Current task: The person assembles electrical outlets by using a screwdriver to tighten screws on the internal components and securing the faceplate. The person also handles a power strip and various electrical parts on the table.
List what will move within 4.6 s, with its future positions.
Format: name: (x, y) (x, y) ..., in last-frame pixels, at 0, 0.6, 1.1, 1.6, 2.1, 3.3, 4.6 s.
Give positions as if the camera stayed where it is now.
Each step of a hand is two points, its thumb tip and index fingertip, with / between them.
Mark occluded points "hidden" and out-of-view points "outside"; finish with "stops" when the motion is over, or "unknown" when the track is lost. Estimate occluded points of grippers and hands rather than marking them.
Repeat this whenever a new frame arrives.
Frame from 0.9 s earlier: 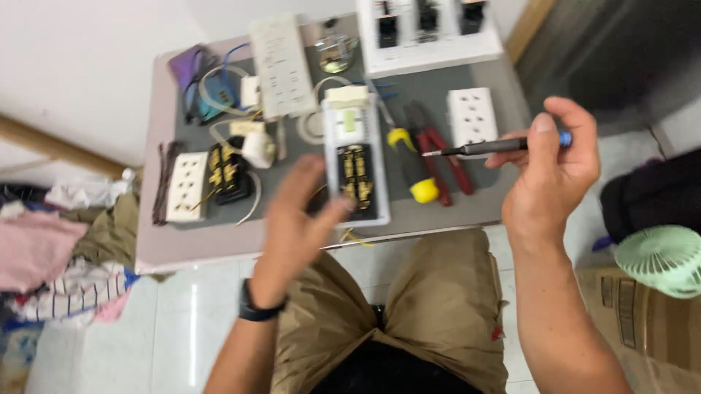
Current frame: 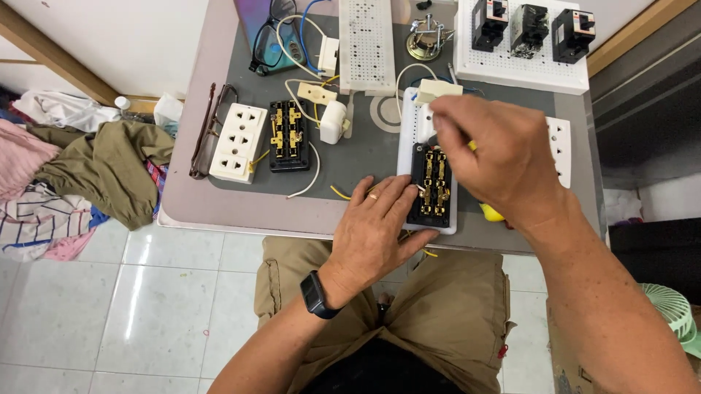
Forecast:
black screwdriver with blue cap: (527, 152) (465, 123) (466, 129) (465, 129) (457, 124) hidden hidden
right hand: (446, 112)/(438, 109) (477, 95)/(469, 94) (461, 105)/(455, 110) (463, 108)/(455, 111) (462, 96)/(454, 92) (461, 50)/(433, 61) (409, 60)/(381, 53)

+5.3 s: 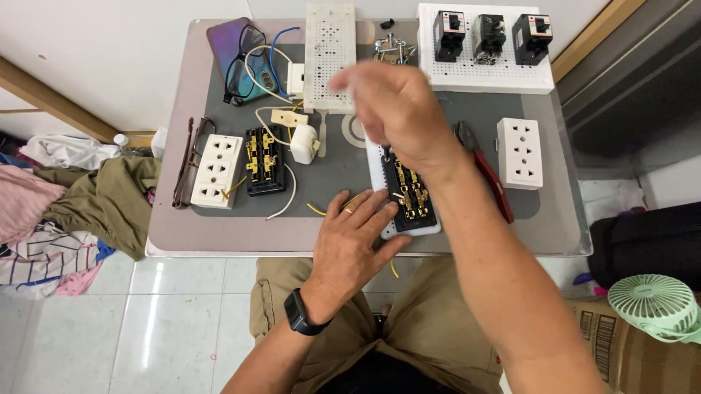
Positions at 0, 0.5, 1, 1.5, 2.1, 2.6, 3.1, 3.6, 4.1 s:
black screwdriver with blue cap: hidden (388, 138) (391, 128) (392, 128) (395, 132) (397, 133) (406, 127) (411, 134) (410, 151)
left hand: (409, 237)/(394, 207) (408, 235)/(393, 206) (405, 234)/(391, 206) (404, 235)/(391, 206) (403, 237)/(390, 207) (404, 237)/(393, 207) (405, 238)/(393, 207) (392, 202)/(384, 178) (389, 160)/(378, 169)
right hand: (359, 78)/(337, 96) (364, 66)/(361, 98) (379, 108)/(385, 99) (386, 94)/(382, 93) (395, 111)/(376, 91) (400, 118)/(373, 92) (385, 113)/(387, 82) (416, 116)/(392, 83) (415, 135)/(395, 108)

